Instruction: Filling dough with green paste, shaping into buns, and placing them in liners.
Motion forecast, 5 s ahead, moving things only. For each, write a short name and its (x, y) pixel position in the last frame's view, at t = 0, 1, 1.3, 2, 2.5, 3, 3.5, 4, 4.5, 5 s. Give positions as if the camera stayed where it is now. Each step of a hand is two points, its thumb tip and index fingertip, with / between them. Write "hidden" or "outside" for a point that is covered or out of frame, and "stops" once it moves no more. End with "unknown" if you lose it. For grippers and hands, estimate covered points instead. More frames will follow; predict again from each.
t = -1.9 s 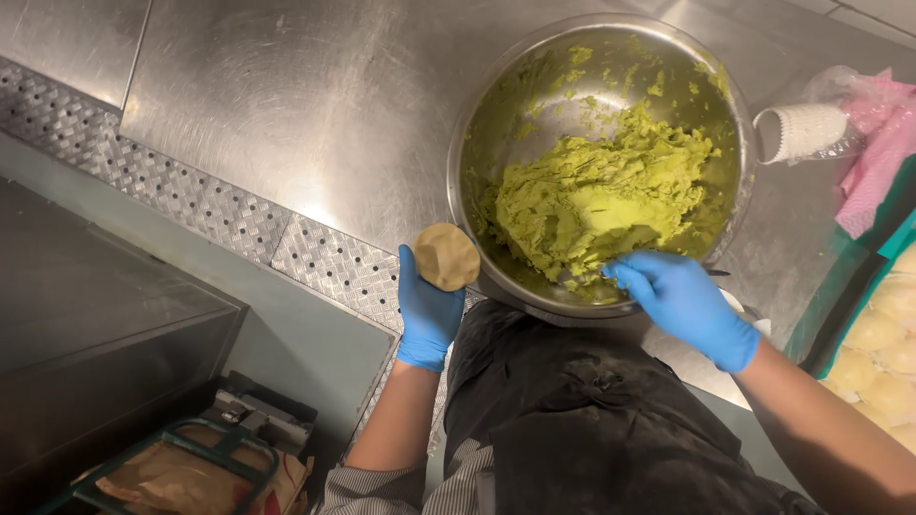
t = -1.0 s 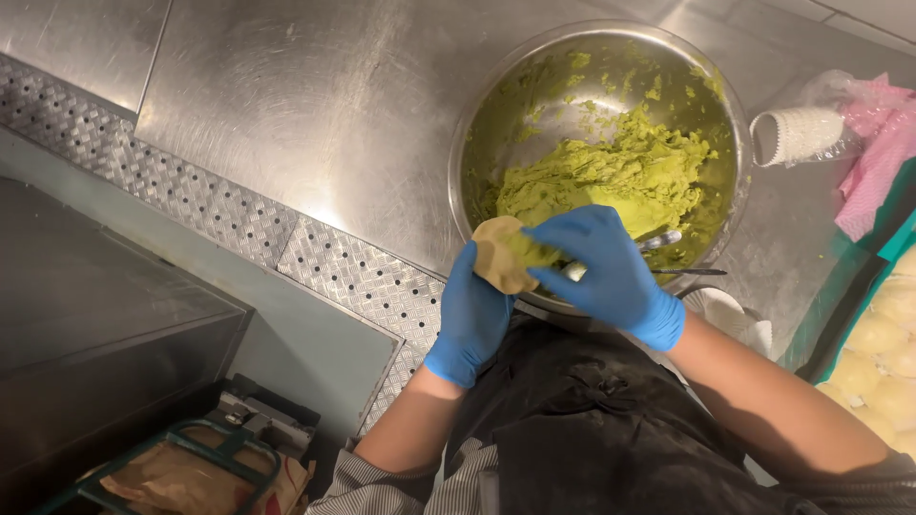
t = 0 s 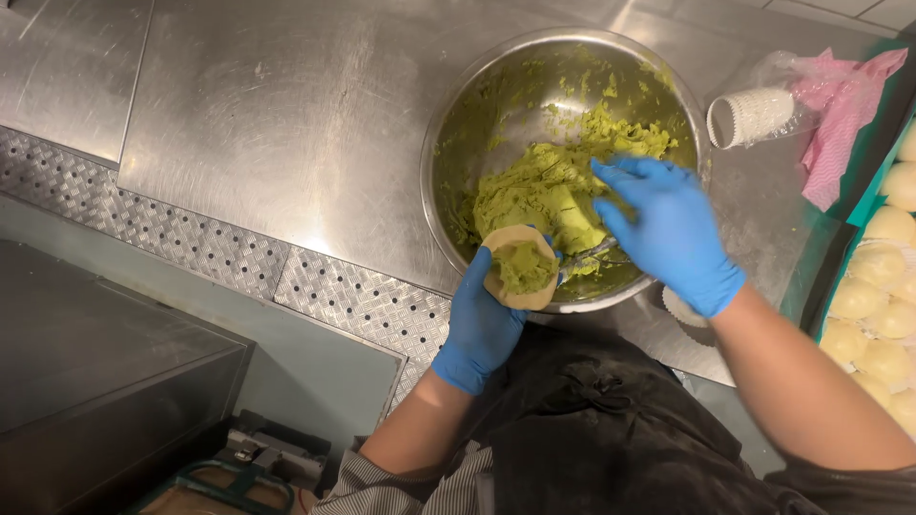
pale dough bun: (520, 267) (532, 265) (529, 268) (551, 264) (602, 299) (758, 375) outside outside outside outside
left hand: (480, 247)/(513, 233) (555, 277)/(542, 224) (519, 273)/(527, 236) (532, 261)/(563, 240) (583, 294)/(617, 273) (749, 384)/(776, 345) outside outside outside outside
right hand: (596, 204)/(594, 175) (549, 257)/(540, 249) (590, 202)/(612, 177) (577, 272)/(577, 257) (648, 324)/(644, 300) (819, 399)/(830, 380) outside outside outside outside

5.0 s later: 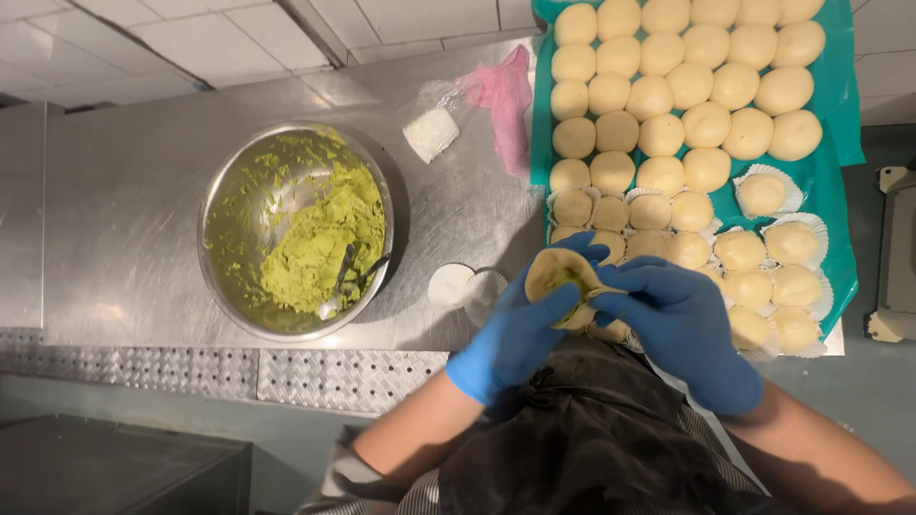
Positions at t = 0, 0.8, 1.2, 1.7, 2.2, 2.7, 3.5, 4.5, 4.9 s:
pale dough bun: (563, 288) (566, 307) (574, 318) (569, 307) (564, 316) (579, 320) (562, 352) (565, 310) (572, 324)
left hand: (585, 280)/(593, 245) (575, 292)/(579, 246) (569, 289)/(583, 250) (581, 316)/(594, 277) (562, 319)/(584, 275) (572, 323)/(583, 255) (562, 343)/(596, 273) (469, 252)/(552, 216) (553, 274)/(617, 261)
right hand: (594, 302)/(601, 285) (598, 325)/(604, 331) (603, 311)/(604, 300) (587, 338)/(590, 334) (588, 325)/(595, 314) (604, 323)/(605, 306) (572, 394)/(568, 367) (592, 304)/(587, 307) (570, 325)/(595, 323)

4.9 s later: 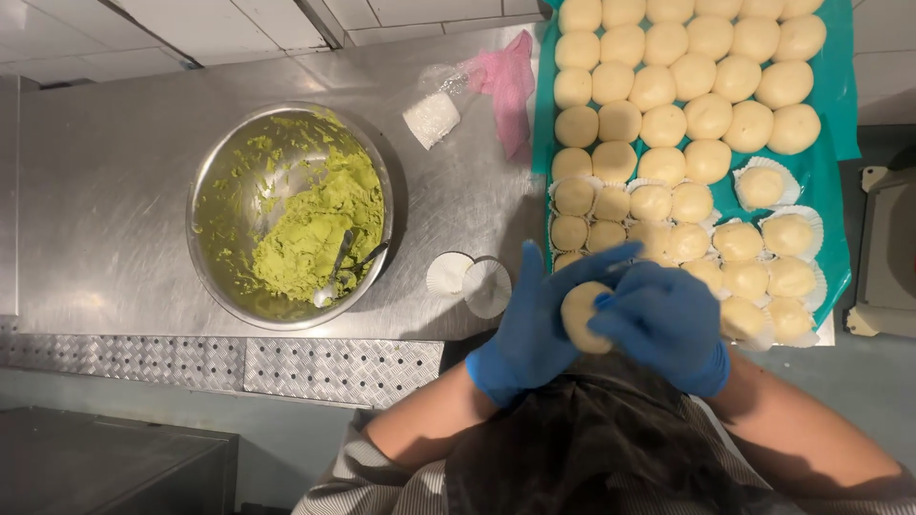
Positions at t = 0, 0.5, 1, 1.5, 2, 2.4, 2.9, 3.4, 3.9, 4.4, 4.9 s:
pale dough bun: (588, 316) (583, 314) (586, 327) (642, 274) (669, 283) (685, 277) (671, 260) (627, 254) (637, 205) (730, 185) hidden
white paper liner: (487, 288) (487, 288) (487, 288) (487, 288) (487, 288) (505, 299) (634, 211) (677, 228) (727, 175) (770, 168) hidden
bun in white paper liner: (761, 186) (761, 186) (761, 186) (761, 186) (761, 186) (761, 186) (761, 186) (761, 186) (759, 182) (810, 158) (795, 180)
left hand: (573, 265)/(638, 254) (564, 234)/(649, 258) (573, 261)/(649, 281) (537, 252)/(564, 240) (444, 259)/(440, 242) (495, 307)/(489, 260) (537, 228)/(549, 212) (623, 236)/(637, 244) (680, 210)/(634, 176) (737, 187)/(740, 157) (762, 199)/(776, 167)
right hand: (586, 317)/(612, 316) (583, 346)/(598, 313) (577, 354)/(607, 335) (641, 263)/(634, 236) (687, 258)/(651, 256) (721, 252)/(676, 247) (706, 241)/(677, 213) (633, 251)/(647, 213) (737, 187)/(775, 170) (803, 141)/(831, 144) (811, 176)/(816, 173)

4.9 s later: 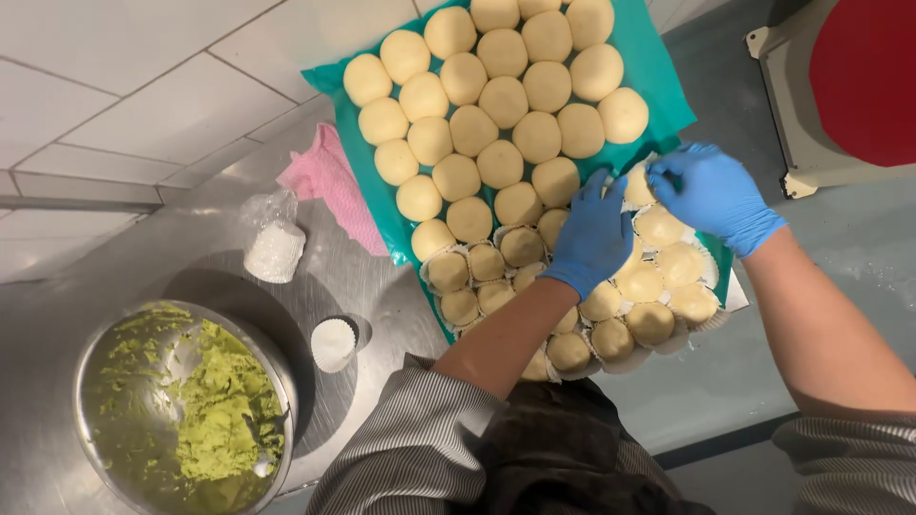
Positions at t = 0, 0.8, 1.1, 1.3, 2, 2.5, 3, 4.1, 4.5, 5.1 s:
pale dough ball: (555, 182) (555, 182) (561, 192) (560, 256) (470, 457) (470, 478) (472, 491) (467, 509) outside outside
bun in white paper liner: (646, 183) (659, 204) stops
left hand: (623, 216)/(623, 180) (605, 279)/(604, 239) (482, 371)/(478, 337) (451, 404)/(444, 362) (448, 498)/(426, 445) (429, 502)/(420, 471) (433, 510)/(432, 478) (434, 505)/(429, 466) outside/(441, 483) outside/(327, 507)
right hand: (654, 181)/(659, 174) (556, 187)/(585, 191) (545, 203)/(573, 176) (542, 258)/(571, 218) (488, 407)/(485, 384) (479, 466)/(486, 411) (469, 478)/(456, 414) (468, 514)/(453, 426) (473, 504)/(452, 418) (443, 486)/(440, 474)

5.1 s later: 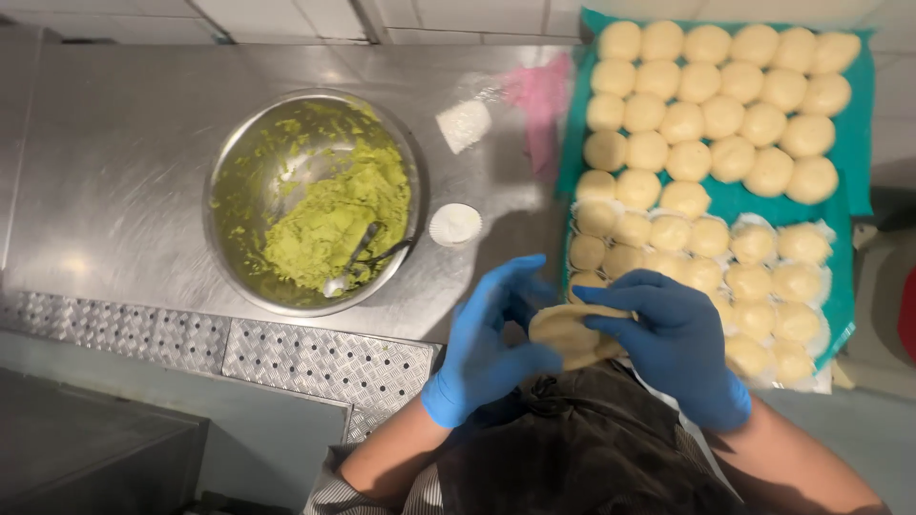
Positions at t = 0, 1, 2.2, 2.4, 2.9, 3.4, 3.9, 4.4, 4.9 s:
pale dough ball: (575, 335) (251, 326) (297, 322) (287, 318) (288, 248) (270, 263) (243, 268) (231, 267) (288, 269)
metal spoon: (353, 259) (343, 280) (310, 214) (323, 228) (263, 267) (347, 200) (357, 219) stops
left hand: (570, 357)/(537, 259) (196, 329)/(234, 311) (246, 327)/(291, 302) (235, 325)/(277, 303) (242, 248)/(275, 228) (237, 259)/(269, 238) (234, 274)/(241, 238) (227, 269)/(238, 239) (280, 274)/(301, 253)
right hand: (592, 317)/(593, 306) (329, 269)/(341, 271) (302, 212)/(315, 231) (310, 205)/(319, 223) (260, 319)/(268, 296) (375, 185)/(364, 194) (279, 298)/(259, 234) (273, 284)/(247, 246) (275, 276)/(264, 260)

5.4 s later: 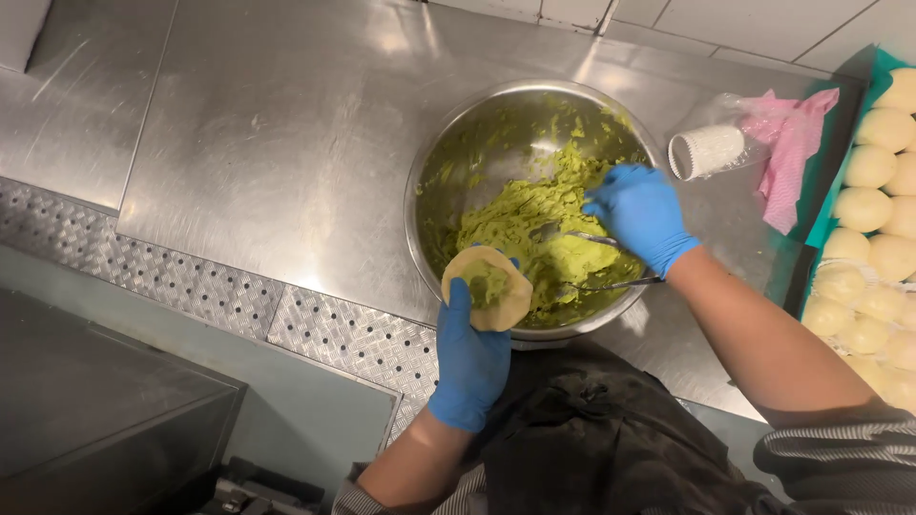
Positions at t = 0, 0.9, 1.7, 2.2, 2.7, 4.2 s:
pale dough ball: (485, 288) (686, 341) outside outside outside outside
left hand: (455, 284)/(470, 259) (708, 359)/(727, 319) outside outside outside outside
right hand: (586, 208)/(591, 199) (744, 362)/(741, 342) outside outside outside outside

